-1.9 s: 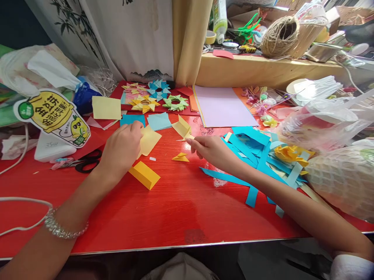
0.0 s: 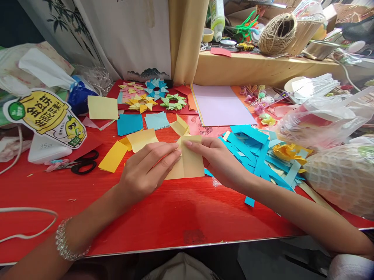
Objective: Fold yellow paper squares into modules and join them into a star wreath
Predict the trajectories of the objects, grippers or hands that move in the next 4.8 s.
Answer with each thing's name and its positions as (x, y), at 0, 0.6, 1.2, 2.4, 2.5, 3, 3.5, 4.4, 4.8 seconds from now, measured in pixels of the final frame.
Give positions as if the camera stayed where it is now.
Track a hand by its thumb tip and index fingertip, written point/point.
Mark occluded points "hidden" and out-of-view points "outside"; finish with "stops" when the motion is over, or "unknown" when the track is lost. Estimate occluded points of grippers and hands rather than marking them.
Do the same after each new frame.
pale yellow paper square (first one folded): (186, 159) (184, 158) (183, 159) (180, 167) (180, 168) (183, 160) (184, 158) (175, 163) (175, 165)
left hand: (172, 163)/(187, 153) (172, 154)/(181, 152) (178, 149)/(173, 148) (177, 149)/(172, 157) (177, 149)/(173, 158) (177, 150)/(168, 162) (177, 153)/(172, 160) (169, 146)/(166, 155) (174, 151)/(168, 160)
right hand: (186, 141)/(177, 150) (181, 150)/(173, 148) (178, 155)/(179, 156) (176, 167)/(177, 168) (175, 167)/(178, 169) (176, 158)/(179, 158) (176, 155)/(179, 155) (183, 151)/(172, 146) (181, 149)/(173, 139)

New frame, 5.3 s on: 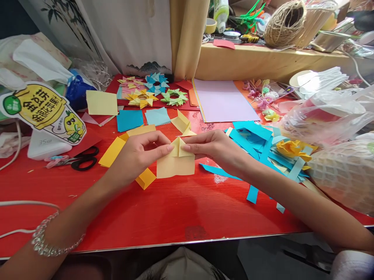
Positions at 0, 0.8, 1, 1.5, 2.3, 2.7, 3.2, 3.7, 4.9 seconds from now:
pale yellow paper square (first one folded): (176, 160) (179, 164) (176, 167) (165, 141) (190, 141) (189, 145) (186, 144) (186, 150) (182, 155)
left hand: (175, 145)/(170, 154) (180, 148)/(176, 153) (181, 149)/(176, 154) (154, 125)/(152, 126) (183, 150)/(177, 154) (179, 146)/(177, 151) (180, 149)/(174, 157) (179, 146)/(173, 152) (174, 143)/(174, 146)
right hand: (180, 147)/(172, 145) (180, 155)/(174, 144) (178, 160)/(178, 157) (186, 130)/(183, 142) (184, 146)/(185, 138) (181, 149)/(182, 141) (179, 154)/(178, 146) (177, 156)/(183, 156) (185, 144)/(178, 146)

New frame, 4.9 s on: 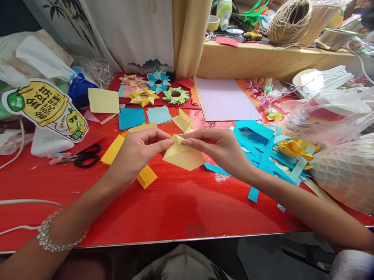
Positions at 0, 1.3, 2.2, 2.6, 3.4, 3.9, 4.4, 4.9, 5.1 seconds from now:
pale yellow paper square (first one folded): (183, 153) (183, 159) (183, 156) (186, 134) (184, 136) (184, 139) stops
left hand: (176, 141)/(176, 144) (180, 144)/(176, 149) (175, 139)/(173, 146) (173, 137)/(172, 142) (185, 146)/(176, 151) (180, 144)/(175, 146) (176, 140)/(176, 142) (173, 135)/(174, 130) (173, 137)/(174, 127)
right hand: (187, 142)/(180, 144) (183, 153)/(175, 154) (185, 148)/(189, 154) (182, 145)/(176, 144) (183, 144)/(176, 145) (181, 147)/(178, 149) (180, 149)/(181, 151) (188, 136)/(186, 146) (192, 132)/(183, 127)

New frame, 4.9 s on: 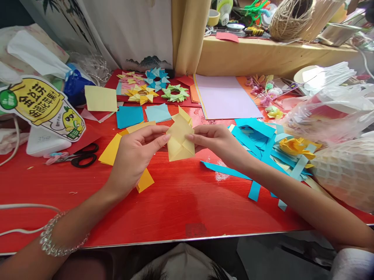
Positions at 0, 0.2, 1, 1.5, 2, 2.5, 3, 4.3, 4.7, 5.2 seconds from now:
pale yellow paper square (first one folded): (181, 140) (183, 141) (184, 152) (185, 148) (180, 151) (182, 142) (180, 143) (177, 149) stops
left hand: (171, 134)/(173, 129) (171, 136)/(173, 125) (173, 140)/(180, 135) (178, 143)/(177, 137) (174, 137)/(173, 143) (177, 140)/(178, 139) (179, 143)/(174, 129) (179, 144)/(180, 132) (179, 142)/(175, 143) (181, 145)/(174, 147)
right hand: (187, 135)/(186, 145) (192, 131)/(182, 125) (187, 139)/(181, 140) (187, 135)/(184, 139) (181, 142)/(180, 150) (185, 138)/(188, 148) (184, 142)/(182, 143) (178, 155)/(186, 162) (184, 140)/(187, 149) (182, 143)/(180, 151)

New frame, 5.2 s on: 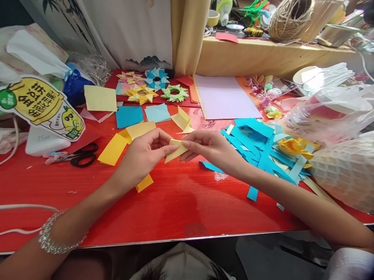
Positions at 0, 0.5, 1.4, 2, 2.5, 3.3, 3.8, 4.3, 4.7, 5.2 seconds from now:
pale yellow paper square (first one folded): (176, 150) (178, 142) (180, 139) (179, 140) (178, 141) (172, 134) (176, 142) (179, 146) (176, 145) (172, 144)
left hand: (180, 145)/(173, 147) (175, 141)/(174, 137) (173, 140)/(175, 136) (179, 139)/(179, 150) (179, 142)/(176, 151) (177, 139)/(175, 141) (178, 141)/(175, 145) (177, 141)/(176, 135) (180, 149)/(187, 139) (181, 144)/(179, 147)
right hand: (180, 142)/(179, 150) (182, 140)/(181, 143) (189, 136)/(184, 136) (187, 139)/(184, 141) (186, 139)/(182, 139) (180, 144)/(178, 144) (177, 153)/(179, 158) (179, 153)/(175, 157) (181, 147)/(174, 154) (177, 155)/(175, 159)

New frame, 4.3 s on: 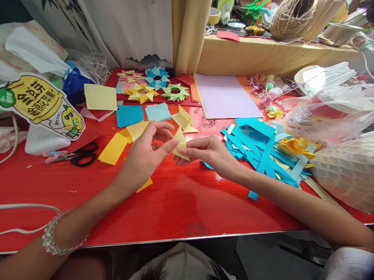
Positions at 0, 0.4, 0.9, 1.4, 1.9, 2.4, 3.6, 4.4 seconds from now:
pale yellow paper square (first one folded): (180, 145) (178, 145) (174, 143) (178, 144) (176, 155) (177, 147) (191, 142) hidden
pale yellow creased paper square: (137, 129) (137, 129) (137, 129) (137, 129) (137, 129) (137, 129) (147, 132) (181, 147)
left hand: (179, 140)/(177, 135) (182, 149)/(188, 138) (182, 144)/(181, 146) (178, 140)/(172, 153) (180, 147)/(174, 155) (179, 146)/(171, 156) (145, 128)/(144, 116) (172, 136)/(167, 135)
right hand: (180, 152)/(176, 156) (182, 147)/(176, 154) (179, 154)/(177, 159) (179, 149)/(178, 157) (177, 160)/(180, 171) (179, 153)/(179, 162) (191, 125)/(207, 149) (186, 138)/(183, 148)

